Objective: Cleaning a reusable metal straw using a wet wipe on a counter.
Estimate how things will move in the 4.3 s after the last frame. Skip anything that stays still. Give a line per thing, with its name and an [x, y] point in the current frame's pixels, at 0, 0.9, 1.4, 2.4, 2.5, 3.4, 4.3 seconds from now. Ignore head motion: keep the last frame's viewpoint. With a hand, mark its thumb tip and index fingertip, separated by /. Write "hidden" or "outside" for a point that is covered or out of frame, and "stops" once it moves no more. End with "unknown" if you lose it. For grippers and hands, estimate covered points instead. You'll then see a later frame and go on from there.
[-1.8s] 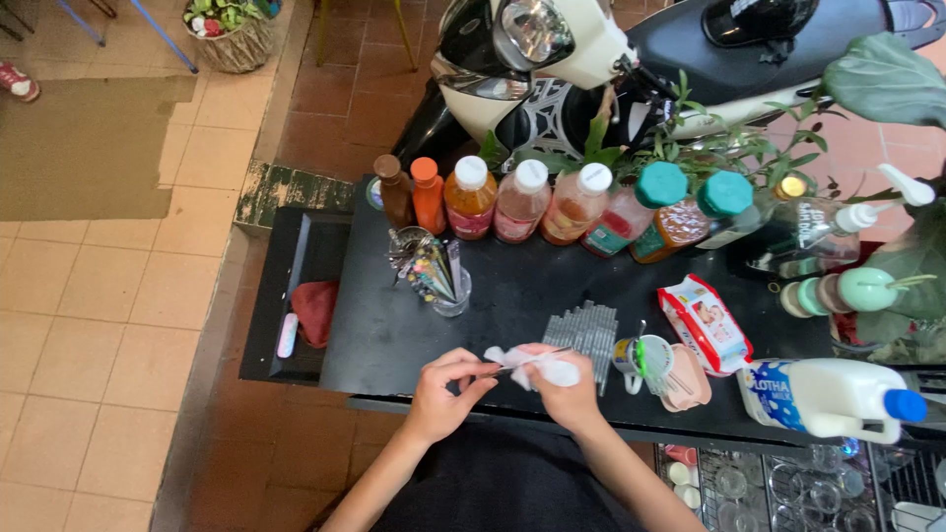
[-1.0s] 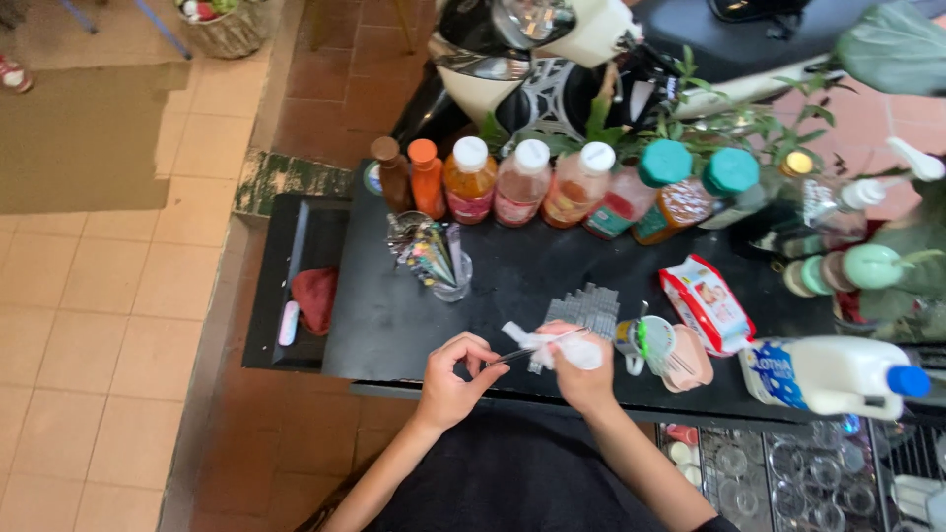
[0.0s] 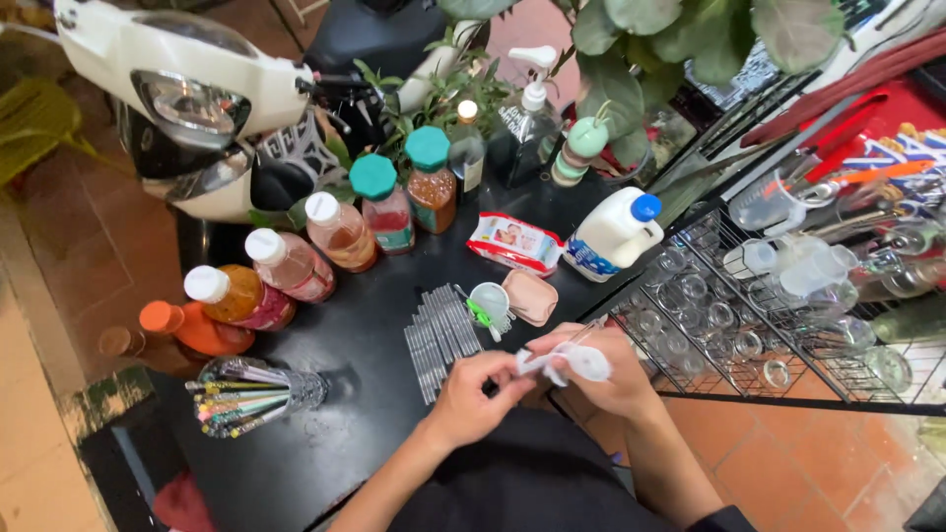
white wet wipe: [569, 362] [558, 402] [562, 343] [549, 296] [525, 308] [407, 386] [426, 355]
thin reusable straw: [556, 353] [531, 398] [535, 352] [532, 316] [516, 322] [402, 401] [420, 379]
left hand: [529, 384]/[526, 373] [479, 424]/[483, 414] [510, 381]/[507, 368] [515, 348]/[511, 340] [507, 352]/[503, 345] [390, 450]/[383, 439] [408, 423]/[404, 412]
right hand: [553, 361]/[543, 353] [558, 405]/[544, 391] [545, 344]/[539, 333] [547, 288]/[540, 278] [529, 299]/[517, 291] [406, 387]/[392, 381] [427, 355]/[419, 347]

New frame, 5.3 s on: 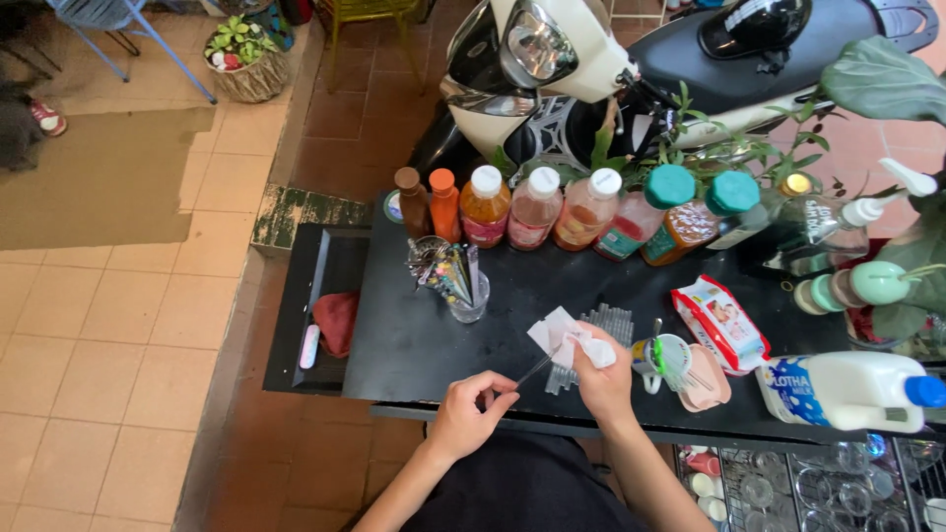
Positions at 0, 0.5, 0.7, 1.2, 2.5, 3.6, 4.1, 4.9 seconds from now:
white wet wipe: [569, 341] [518, 373] [571, 346] [573, 346] [504, 335] [607, 329] [532, 342] [542, 340]
thin reusable straw: [538, 366] [520, 369] [543, 362] [570, 345] [491, 339] [582, 338] [505, 356] [482, 346]
left hand: [515, 395]/[512, 387] [494, 397]/[495, 386] [510, 388]/[506, 380] [556, 369]/[563, 359] [456, 373]/[458, 363] [543, 348]/[542, 347] [454, 364]/[464, 372] [424, 348]/[418, 343]
right hand: [572, 343]/[567, 329] [516, 381]/[511, 367] [567, 355]/[567, 340] [567, 353]/[565, 343] [505, 339]/[502, 326] [606, 335]/[602, 320] [533, 347]/[529, 335] [552, 343]/[545, 333]

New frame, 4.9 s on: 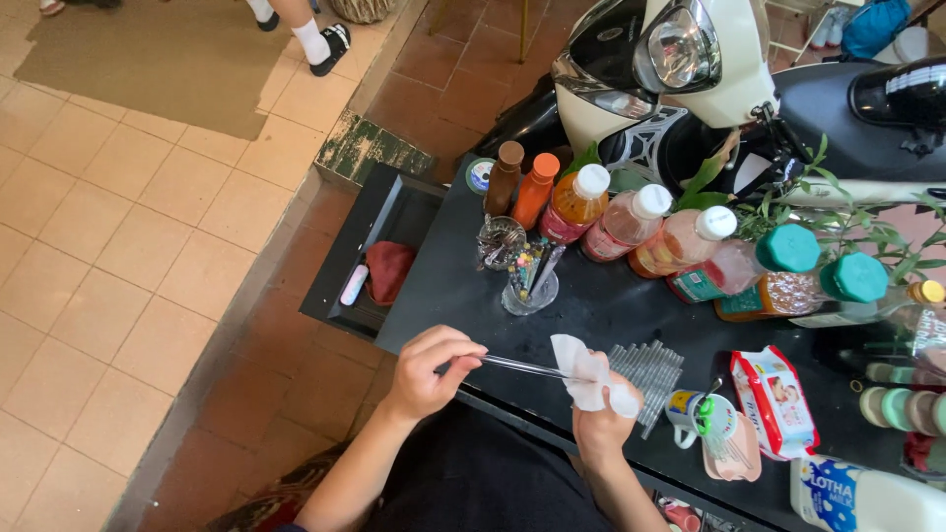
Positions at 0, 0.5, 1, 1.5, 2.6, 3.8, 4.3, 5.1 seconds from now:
white wet wipe: [591, 377] [624, 373] [629, 376] [536, 375] [640, 362] [539, 368] [651, 390] [555, 379]
thin reusable straw: [535, 368] [594, 374] [598, 382] [563, 377] [611, 372] [536, 364] [621, 394] [551, 379]
left hand: [483, 358]/[479, 350] [558, 377]/[557, 373] [544, 388]/[544, 380] [513, 385]/[514, 376] [569, 391]/[574, 381] [520, 385]/[506, 375] [578, 400]/[583, 390] [523, 394]/[523, 381]
right hand: [602, 384]/[596, 371] [629, 379]/[627, 367] [632, 380]/[625, 365] [521, 381]/[521, 371] [649, 364]/[645, 348] [532, 374]/[533, 366] [638, 396]/[638, 383] [548, 382]/[548, 370]

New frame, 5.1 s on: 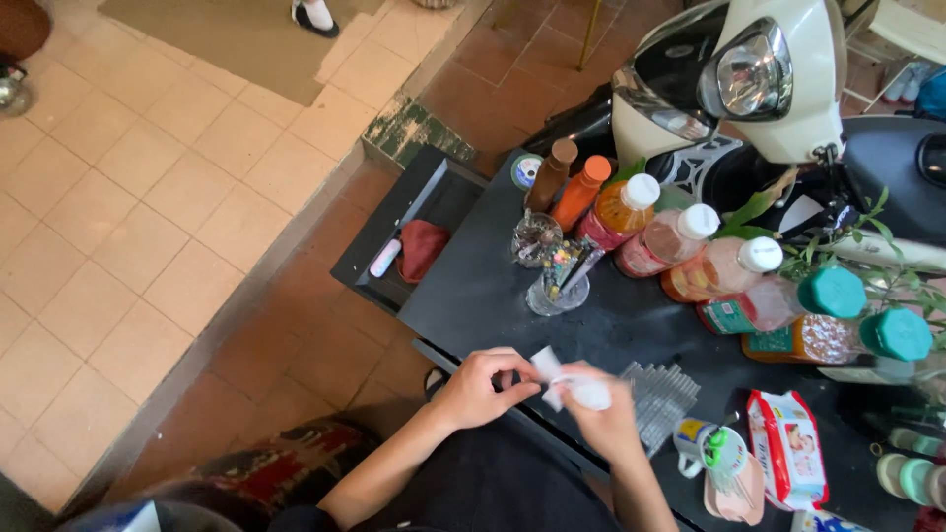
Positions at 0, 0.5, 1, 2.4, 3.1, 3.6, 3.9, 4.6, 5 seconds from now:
white wet wipe: [568, 383] [566, 368] [651, 393] [688, 413] [623, 393] [562, 380] [670, 414] [709, 435] [682, 415]
thin reusable straw: [565, 381] [550, 365] [604, 393] [647, 409] [567, 377] [592, 373] [616, 413] [677, 430] [690, 413]
left hand: [535, 390]/[536, 378] [505, 367]/[510, 359] [560, 403]/[561, 391] [602, 407]/[604, 396] [517, 368]/[521, 358] [542, 395]/[540, 387] [575, 418]/[568, 414] [645, 434]/[641, 427] [627, 408]/[629, 430]
right hand: [560, 385]/[562, 372] [570, 368]/[572, 355] [657, 394]/[658, 380] [689, 415]/[690, 403] [623, 391]/[625, 380] [564, 392]/[561, 380] [677, 407]/[677, 396] [712, 440]/[711, 423] [691, 411]/[686, 401]

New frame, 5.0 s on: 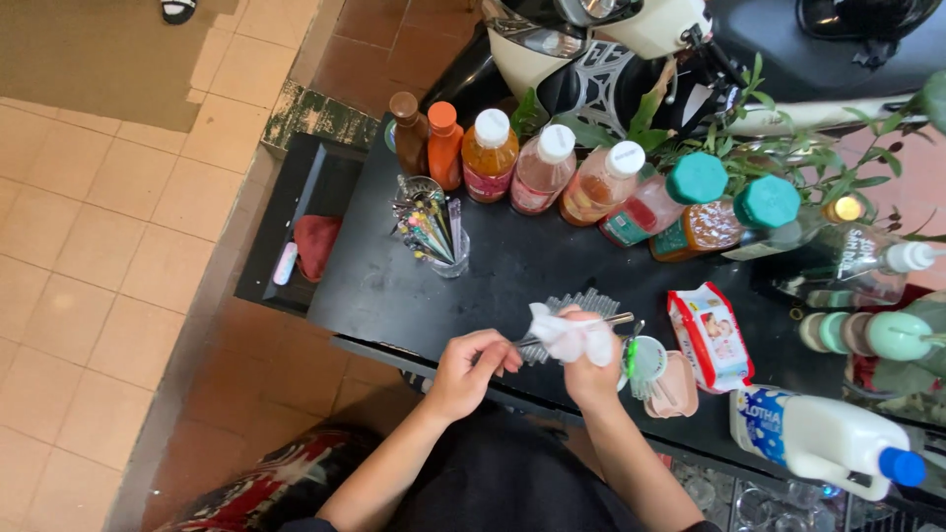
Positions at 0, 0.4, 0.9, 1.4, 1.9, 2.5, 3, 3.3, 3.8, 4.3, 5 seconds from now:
white wet wipe: [571, 334] [512, 332] [445, 324] [537, 298] [567, 295] [531, 308] [445, 305] [503, 295] [660, 388] [752, 432] [714, 411]
thin reusable straw: [571, 331] [514, 329] [475, 311] [482, 313] [515, 316] [486, 323] [461, 297] [467, 317] [483, 312] [546, 313] [546, 313]
left hand: [505, 344]/[514, 363] [452, 343]/[453, 329] [407, 324]/[419, 341] [436, 334]/[437, 322] [479, 340]/[474, 324] [444, 346]/[448, 332] [414, 321]/[418, 314] [432, 333]/[438, 324] [466, 340]/[458, 333] [624, 371]/[634, 350] [652, 365]/[652, 357]
right hand: [578, 328]/[572, 320] [513, 334]/[510, 323] [447, 323]/[448, 311] [540, 291]/[540, 279] [557, 293]/[555, 279] [528, 300]/[526, 293] [440, 317]/[440, 305] [503, 295]/[505, 276] [666, 388]/[687, 367] [773, 443]/[781, 418] [724, 416]/[728, 394]

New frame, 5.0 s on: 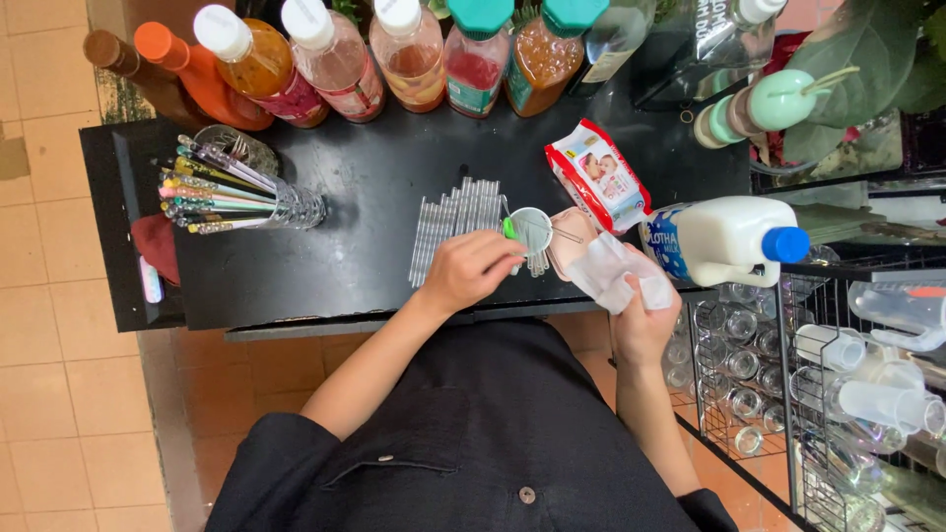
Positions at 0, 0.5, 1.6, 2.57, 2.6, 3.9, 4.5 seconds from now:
white wet wipe: [619, 273] [487, 250] [378, 269] [437, 253] [440, 250] [311, 293] [397, 258]
thin reusable straw: [525, 257] [461, 246] [340, 286] [414, 262] [418, 260] [303, 282] [337, 288]
left hand: [522, 259]/[520, 250] [366, 270]/[376, 265] [293, 324]/[297, 310] [377, 300]/[385, 279] [382, 296]/[390, 278] [261, 327]/[256, 321] [275, 327]/[286, 321]
right hand: [629, 275]/[630, 250] [506, 245]/[492, 221] [368, 268]/[367, 259] [432, 247]/[427, 235] [435, 244]/[429, 233] [301, 291]/[295, 279] [403, 252]/[399, 243]

